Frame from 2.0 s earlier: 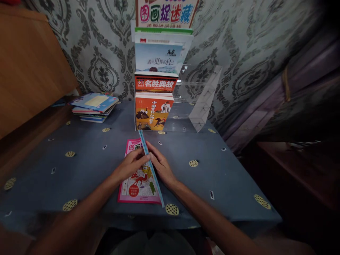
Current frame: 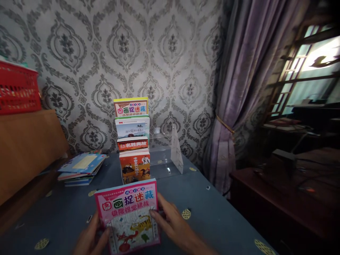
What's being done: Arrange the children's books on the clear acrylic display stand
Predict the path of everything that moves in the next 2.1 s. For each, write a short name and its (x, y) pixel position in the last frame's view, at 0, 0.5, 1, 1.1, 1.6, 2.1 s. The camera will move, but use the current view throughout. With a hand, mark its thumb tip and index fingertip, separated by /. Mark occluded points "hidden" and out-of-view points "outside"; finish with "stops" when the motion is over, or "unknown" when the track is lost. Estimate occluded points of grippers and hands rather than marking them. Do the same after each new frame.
pink picture puzzle book: (131, 220) (140, 213) (150, 199) (153, 199) (168, 192) (167, 194)
left hand: (108, 228)/(108, 213) (120, 212)/(119, 200) (129, 205)/(128, 194) (132, 202)/(131, 190) (151, 193)/(150, 182) (150, 193)/(150, 183)
right hand: (151, 212)/(145, 196) (159, 206)/(152, 196) (165, 196)/(159, 185) (168, 194)/(162, 182) (181, 187)/(176, 181) (179, 187)/(175, 182)

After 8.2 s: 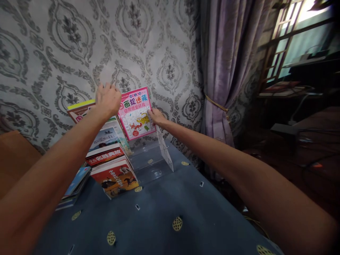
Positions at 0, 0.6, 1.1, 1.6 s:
right hand: (145, 109)/(146, 115) (152, 118)/(149, 115) (150, 114)/(149, 114) (150, 114)/(150, 114)

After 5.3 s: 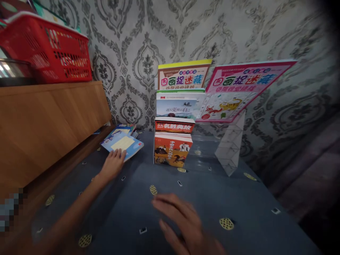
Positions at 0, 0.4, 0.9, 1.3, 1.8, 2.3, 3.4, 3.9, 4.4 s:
blue fairy tale book: (122, 145) (139, 187) (163, 210) (164, 209) (164, 208) (165, 209) (162, 209) (175, 217) (168, 210)
left hand: (122, 159)/(126, 152) (155, 212)/(157, 204) (163, 206)/(164, 194) (148, 190)/(148, 178) (149, 192)/(147, 178) (153, 196)/(147, 180) (169, 238)/(167, 218) (163, 223)/(159, 232) (151, 188)/(149, 193)
right hand: (159, 219)/(148, 201) (157, 197)/(149, 190) (164, 197)/(158, 188) (169, 201)/(173, 184) (180, 202)/(184, 186) (180, 202)/(183, 187) (187, 238)/(183, 221) (196, 228)/(193, 219) (188, 211)/(178, 204)

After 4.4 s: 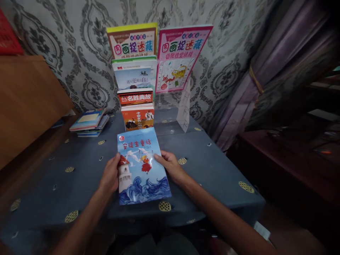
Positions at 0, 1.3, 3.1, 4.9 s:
blue fairy tale book: (142, 164) (143, 171) (141, 170) (125, 178)
left hand: (124, 152)/(125, 158) (139, 154)/(140, 147) (131, 166)/(125, 155) unknown
right hand: (154, 156)/(148, 158) (151, 144)/(145, 139) (157, 180)/(152, 169) (130, 162)/(122, 156)

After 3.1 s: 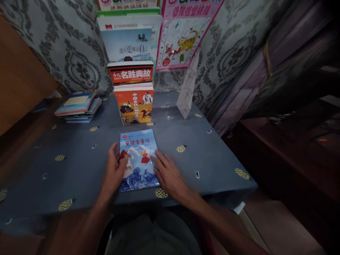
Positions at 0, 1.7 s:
blue fairy tale book: (138, 159) (119, 170)
right hand: (155, 168)/(149, 157) (124, 153)/(116, 145)

